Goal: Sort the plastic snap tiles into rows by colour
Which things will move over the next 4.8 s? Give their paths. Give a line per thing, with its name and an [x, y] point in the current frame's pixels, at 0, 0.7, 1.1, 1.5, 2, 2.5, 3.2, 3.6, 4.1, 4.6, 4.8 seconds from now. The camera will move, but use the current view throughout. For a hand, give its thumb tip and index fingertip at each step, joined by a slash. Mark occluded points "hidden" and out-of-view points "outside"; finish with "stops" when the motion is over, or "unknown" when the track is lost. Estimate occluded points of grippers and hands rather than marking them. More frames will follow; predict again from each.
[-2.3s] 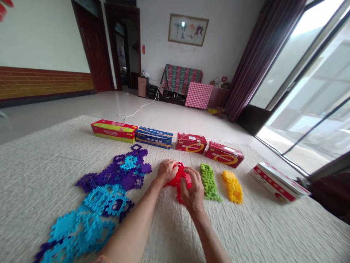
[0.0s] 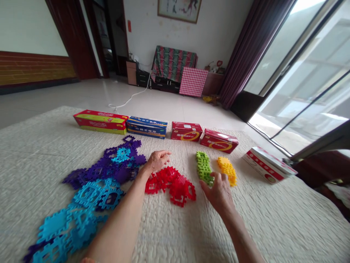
red square frame tile: [190, 191] [190, 193] [183, 160] [180, 161] [180, 155] [181, 155] [181, 155] hidden hidden hidden hidden
red square cut-out tile: [170, 175] [170, 175] [170, 175] [170, 175] [170, 175] [171, 171] [181, 152] stops
left hand: [168, 157]/[171, 154] [169, 156]/[173, 154] [167, 152]/[171, 150] [164, 149]/[168, 148] [161, 148]/[164, 146] [157, 148]/[161, 147] [158, 147]/[161, 145] [158, 147]/[162, 145] [158, 147]/[161, 145] [156, 146]/[159, 143] [154, 144]/[157, 142]
right hand: [203, 180]/[210, 174] [192, 198]/[182, 185] [180, 163]/[182, 156] [181, 165]/[179, 163] [182, 159]/[178, 155] [170, 171]/[170, 169] [185, 152]/[184, 152] [186, 151]/[185, 150] [182, 157]/[179, 153] [177, 157]/[173, 150] [157, 165]/[158, 165]

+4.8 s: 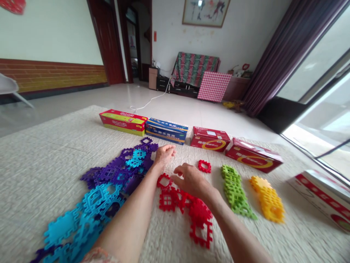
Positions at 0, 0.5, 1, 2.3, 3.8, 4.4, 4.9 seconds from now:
red round-hole tile: [165, 182] [172, 179] [187, 171] [209, 165] stops
right hand: [176, 176]/[176, 175] [180, 175]/[177, 174] [188, 176]/[188, 175] [212, 166]/[209, 158] [207, 205]/[201, 193] [202, 213]/[198, 193] [202, 198]/[192, 186]

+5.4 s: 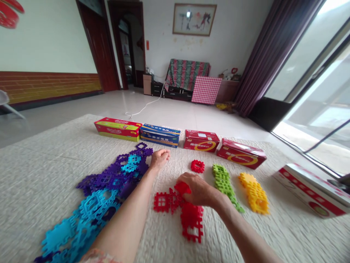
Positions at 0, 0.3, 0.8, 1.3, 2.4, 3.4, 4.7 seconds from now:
red solid square tile: [183, 187] [183, 188] [193, 164] [196, 164] [196, 164] [196, 164] hidden
red solid square tile: hidden hidden [186, 190] [186, 190] [185, 188] [187, 182] [196, 162]
right hand: [188, 193]/[177, 186] [190, 194]/[176, 187] [192, 170]/[189, 161] [197, 172]/[193, 158] [192, 181]/[191, 185] [187, 186]/[185, 179] [179, 194]/[173, 192]

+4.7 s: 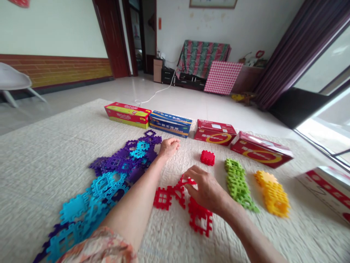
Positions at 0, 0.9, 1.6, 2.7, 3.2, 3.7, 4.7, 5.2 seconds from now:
red four-pane window tile: [162, 198] [192, 170] [202, 168] [208, 157] stops
red square frame tile: [201, 222] [201, 222] [201, 222] [201, 222] [203, 219] [195, 201] [205, 180] [207, 168]
right hand: [188, 186]/[182, 183] [198, 169]/[193, 170] [204, 175]/[202, 165] [209, 232]/[200, 207] [212, 229]/[199, 208] [200, 210]/[195, 194] [205, 187]/[206, 173] [210, 177]/[206, 161]

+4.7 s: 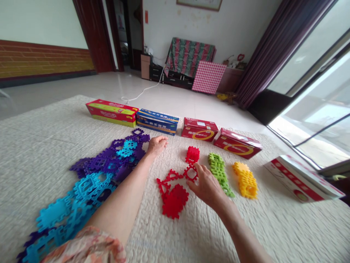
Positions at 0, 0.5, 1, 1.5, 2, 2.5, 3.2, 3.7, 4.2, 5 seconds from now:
red square frame tile: [191, 173] [192, 162] [192, 159] [192, 159] hidden hidden hidden hidden hidden hidden
red solid square tile: [179, 195] [179, 195] [179, 195] [175, 196] [190, 163] [191, 160] [191, 160] hidden hidden hidden
red solid square tile: [172, 207] [172, 207] [172, 207] [172, 207] [172, 207] [172, 207] [173, 200] [190, 168] stops
right hand: [190, 180]/[192, 167] [195, 171]/[192, 156] [193, 170]/[189, 162] [177, 218]/[170, 198] [193, 171]/[191, 158] [192, 180]/[189, 171] [180, 212]/[174, 197] [193, 176]/[190, 165] [192, 180]/[188, 170] [181, 205]/[167, 192]

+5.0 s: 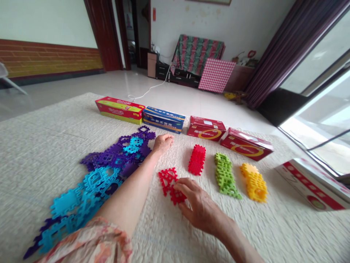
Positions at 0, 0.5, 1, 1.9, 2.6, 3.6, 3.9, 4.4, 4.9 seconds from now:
red four-pane window tile: [178, 194] [186, 183] [194, 171] [195, 169] [195, 169] [195, 169] [195, 169] [195, 169] hidden
red triangle tile: [171, 175] [171, 175] [171, 175] [168, 177] [184, 174] [199, 179] [199, 179] [199, 179] hidden
red triangle tile: [165, 183] [165, 183] [165, 183] [165, 183] [165, 183] [162, 182] [171, 179] [170, 191] [186, 184]
right hand: [186, 203]/[172, 189] [192, 192]/[183, 179] [195, 178]/[194, 167] [170, 186]/[168, 172] [191, 181]/[182, 167] [166, 187]/[168, 183] [177, 187]/[173, 183] [187, 194]/[165, 187] [192, 190]/[182, 177]

